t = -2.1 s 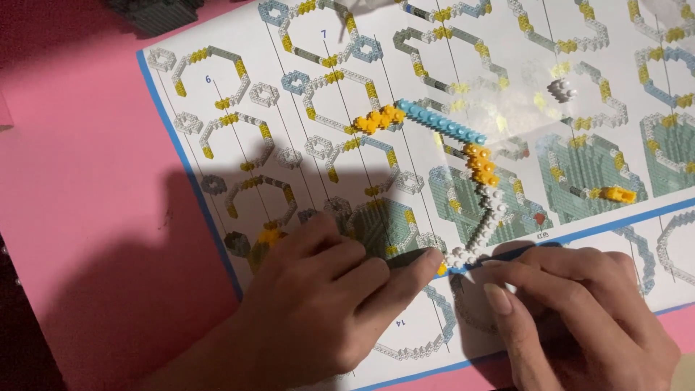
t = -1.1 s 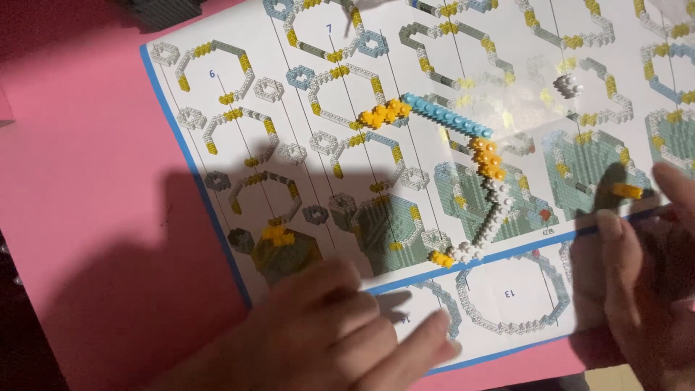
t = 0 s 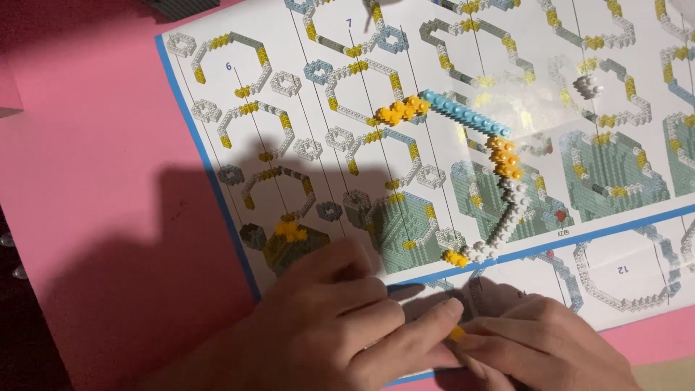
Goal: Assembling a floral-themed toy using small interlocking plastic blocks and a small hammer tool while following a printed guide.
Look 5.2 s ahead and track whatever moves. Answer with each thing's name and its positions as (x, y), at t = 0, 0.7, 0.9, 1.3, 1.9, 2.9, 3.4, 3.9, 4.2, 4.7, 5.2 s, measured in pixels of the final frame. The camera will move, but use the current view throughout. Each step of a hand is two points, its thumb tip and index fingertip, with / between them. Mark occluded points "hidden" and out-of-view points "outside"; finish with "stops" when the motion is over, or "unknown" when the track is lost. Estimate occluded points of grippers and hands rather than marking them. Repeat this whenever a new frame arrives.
small yellow block piece: (457, 333) (445, 315) (424, 310) (388, 257) (390, 254) (375, 308) (364, 320) (353, 328) (346, 332) (341, 325) (334, 330)
small yellow block piece: (456, 258) (456, 258) (452, 259) (483, 316) (448, 260) (439, 275) (432, 276) (427, 282) (426, 283) (416, 283) (412, 279)
left hand: (461, 335)/(454, 300) (435, 318)/(436, 308) (412, 302)/(419, 293) (372, 256)/(380, 212) (374, 250)/(390, 217) (386, 277)/(400, 246) (388, 288)/(404, 259) (390, 295)/(404, 269) (387, 294)/(401, 270) (380, 287)/(398, 266) (377, 289)/(396, 263)
right hand: (464, 363)/(448, 346) (452, 276)/(472, 254) (461, 286)/(461, 240) (486, 323)/(493, 304) (458, 270)/(465, 242) (448, 277)/(436, 278) (442, 272)/(429, 293) (436, 278)/(429, 303) (434, 282)/(430, 305) (429, 288)/(421, 305) (425, 292)/(425, 305)

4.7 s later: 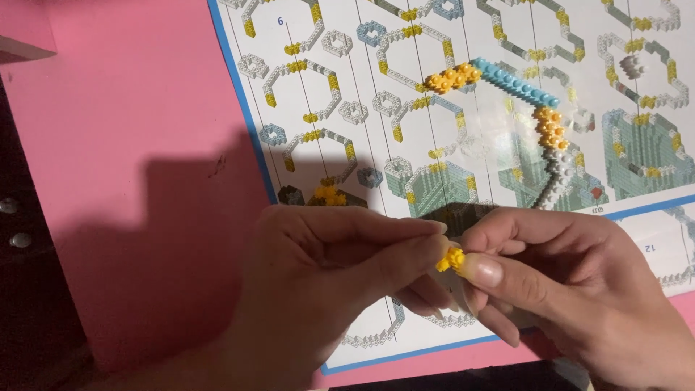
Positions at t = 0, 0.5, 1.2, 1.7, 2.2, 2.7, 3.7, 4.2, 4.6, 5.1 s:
curved yellow, blue and white block assembly: (551, 125) (551, 125) (551, 125) (566, 129) (521, 151) (500, 187) (636, 181) (605, 175) (616, 169) (567, 176)
small yellow block piece: (444, 263) (440, 262) (463, 259) (405, 203) (412, 211) (445, 230) (517, 283) (504, 277) stops
left hand: (434, 252)/(448, 234) (433, 253)/(446, 232) (469, 281)/(470, 264) (387, 194)/(395, 197) (393, 207)/(401, 197) (422, 233)/(428, 212) (507, 276)/(503, 259) (493, 266)/(491, 251) (488, 268)/(488, 247) (489, 272)/(488, 248)
right hand: (467, 263)/(455, 280) (463, 267)/(458, 281) (580, 236)/(625, 202) (519, 240)/(593, 181) (518, 239)/(572, 173) (502, 267)/(535, 289) (551, 278)/(522, 296) (540, 266)/(506, 305) (533, 266)/(512, 270) (502, 294)/(492, 291)

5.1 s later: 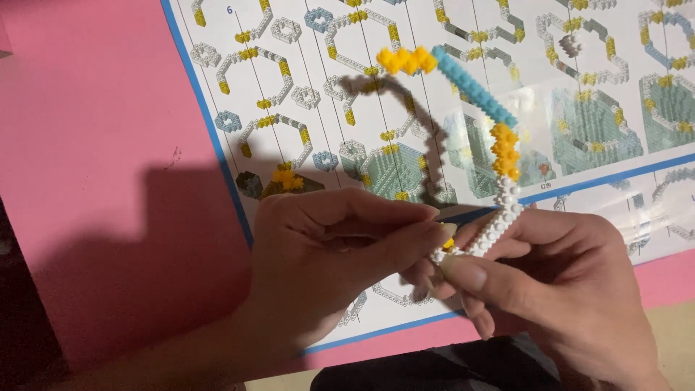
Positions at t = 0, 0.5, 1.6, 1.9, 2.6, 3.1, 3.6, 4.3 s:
curved yellow, blue and white block assembly: (504, 146) (540, 135) (523, 135) (521, 137) (535, 128) (599, 118) (638, 113) (668, 126)
small yellow block piece: (448, 243) (446, 244) (446, 241) (445, 240) (435, 232) (398, 199) (395, 190) hidden
left hand: (431, 239)/(433, 219) (429, 240)/(433, 219) (430, 239)/(434, 218) (430, 238)/(435, 217) (422, 229)/(427, 208) (413, 217)/(410, 191) (413, 207)/(404, 181) (471, 238)/(453, 215)
right hand: (454, 266)/(447, 264) (478, 246)/(465, 256) (473, 239)/(461, 271) (471, 235)/(458, 277) (460, 237)/(457, 265) (444, 229)/(449, 252) (436, 214)/(449, 247) (531, 241)/(534, 264)

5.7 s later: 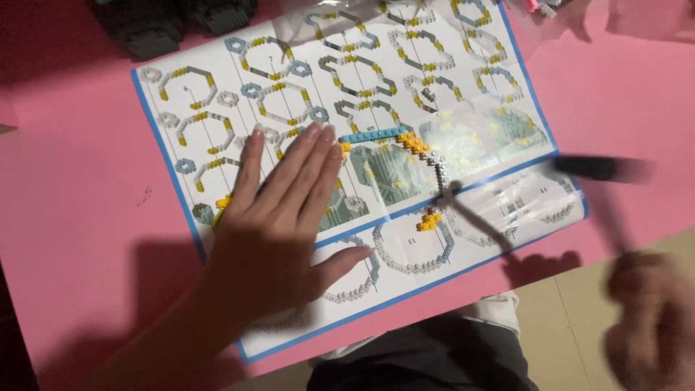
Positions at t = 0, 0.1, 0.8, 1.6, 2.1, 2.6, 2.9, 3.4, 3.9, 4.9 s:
small black hammer: (545, 212) (544, 216) (485, 246) (481, 182) (426, 155) (531, 204) (486, 250) (570, 189) (572, 102) (509, 88)
left hand: (375, 252)/(340, 149) (376, 249)/(336, 148) (380, 255)/(338, 152) (378, 251)/(343, 154) (377, 251)/(347, 155) (376, 255)/(343, 152) (375, 252)/(342, 155) (376, 258)/(339, 152) (356, 253)/(304, 125) (364, 245)/(309, 123)

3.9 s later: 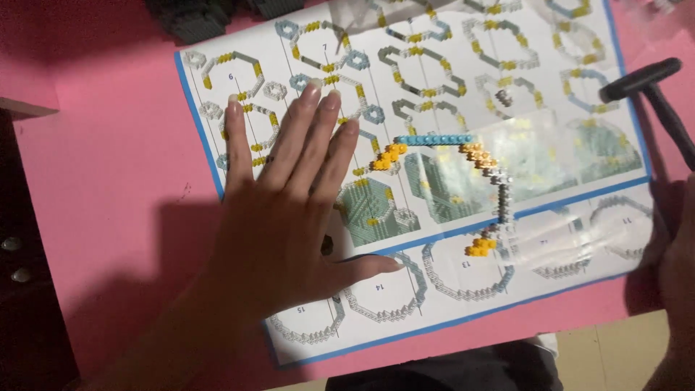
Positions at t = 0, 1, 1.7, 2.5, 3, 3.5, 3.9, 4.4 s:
small black hammer: (662, 106) (609, 93) stops
right hand: (693, 188)/(668, 186) (493, 297)/(514, 233) (497, 282)/(483, 268) (485, 279)/(476, 260) (494, 272)/(489, 255) (496, 275)/(492, 253) (512, 256)/(500, 242) (526, 255)/(507, 239)

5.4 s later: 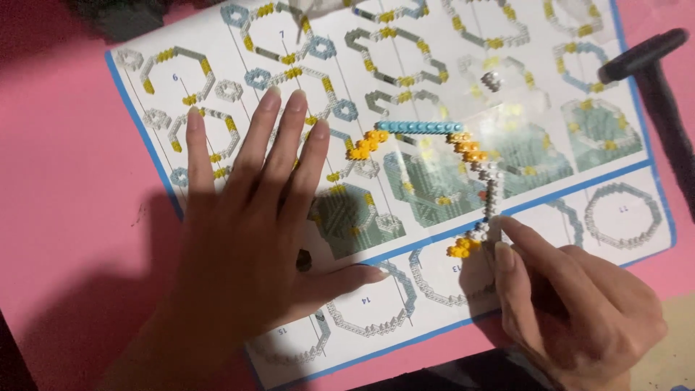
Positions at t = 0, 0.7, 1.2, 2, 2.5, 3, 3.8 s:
curved yellow, blue and white block assembly: (468, 148) (468, 148) (468, 148) (468, 148) (472, 146) (625, 173) (545, 141)
left hand: (385, 274)/(324, 126) (383, 279)/(326, 128) (387, 278)/(326, 129) (397, 277)/(319, 124) (393, 277)/(323, 123) (392, 282)/(321, 128) (395, 284)/(323, 133)
right hand: (497, 246)/(501, 238) (493, 278)/(550, 241) (526, 259)/(504, 239) (538, 256)/(514, 230) (487, 199)/(515, 201) (566, 240)/(553, 252) (547, 194)/(550, 209)

